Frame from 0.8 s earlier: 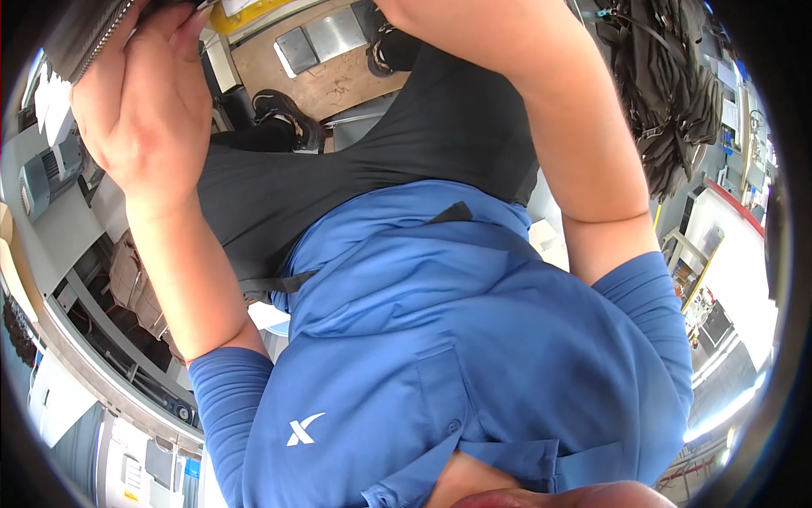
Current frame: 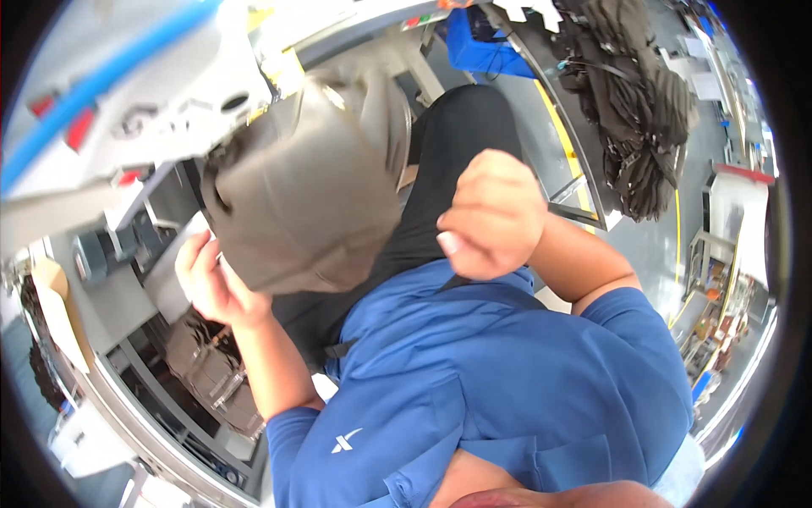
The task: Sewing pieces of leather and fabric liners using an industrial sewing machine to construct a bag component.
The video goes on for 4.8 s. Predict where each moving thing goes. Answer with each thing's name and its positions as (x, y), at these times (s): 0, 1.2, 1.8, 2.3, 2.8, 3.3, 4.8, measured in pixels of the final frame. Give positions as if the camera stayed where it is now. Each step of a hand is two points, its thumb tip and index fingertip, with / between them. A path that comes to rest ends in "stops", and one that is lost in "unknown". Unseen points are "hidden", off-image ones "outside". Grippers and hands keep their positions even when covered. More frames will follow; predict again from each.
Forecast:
grey-brown zippered bag piece: (308, 190) (306, 157) (307, 168) (304, 166) (314, 167) (313, 159) hidden
left hand: (238, 250)/(215, 236) (294, 220)/(278, 195) (291, 211)/(291, 235) (292, 210)/(287, 244) (330, 216)/(306, 189) (327, 208)/(312, 191) (335, 219)/(329, 208)
right hand: (448, 225)/(452, 221) (348, 208)/(330, 175) (330, 153)/(374, 166) (331, 194)/(378, 188) (317, 141)/(357, 163) (307, 83)/(321, 97) (301, 164)/(305, 129)

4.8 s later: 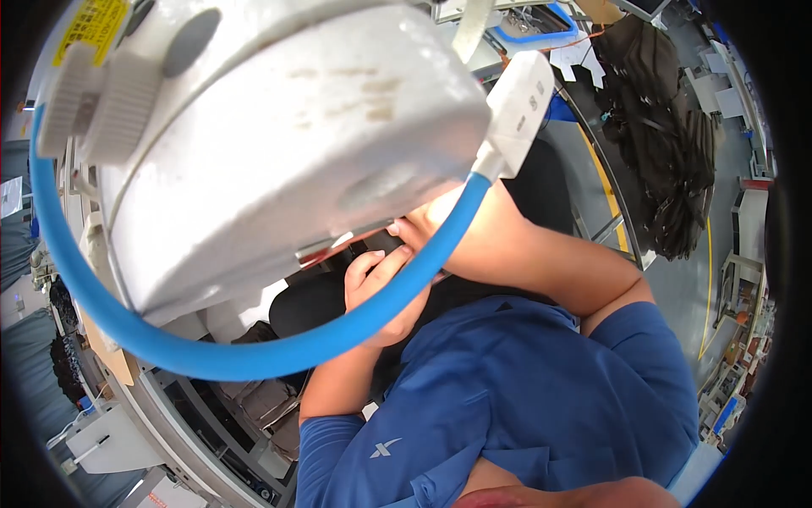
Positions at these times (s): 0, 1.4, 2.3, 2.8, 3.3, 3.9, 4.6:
grey-brown zippered bag piece: hidden (440, 220) (432, 234) (433, 237) (442, 230) (413, 226) (407, 230)
left hand: (429, 276)/(426, 267) (451, 247)/(410, 204) (453, 277)/(413, 202) (460, 282)/(416, 205) (451, 288)/(407, 214) (432, 278)/(429, 268) (395, 268)/(384, 294)
right hand: (407, 229)/(409, 197) (419, 163)/(401, 152) (445, 229)/(476, 234) (450, 240)/(482, 247) (417, 159)/(419, 145) (431, 215)/(458, 224) (425, 222)/(460, 236)

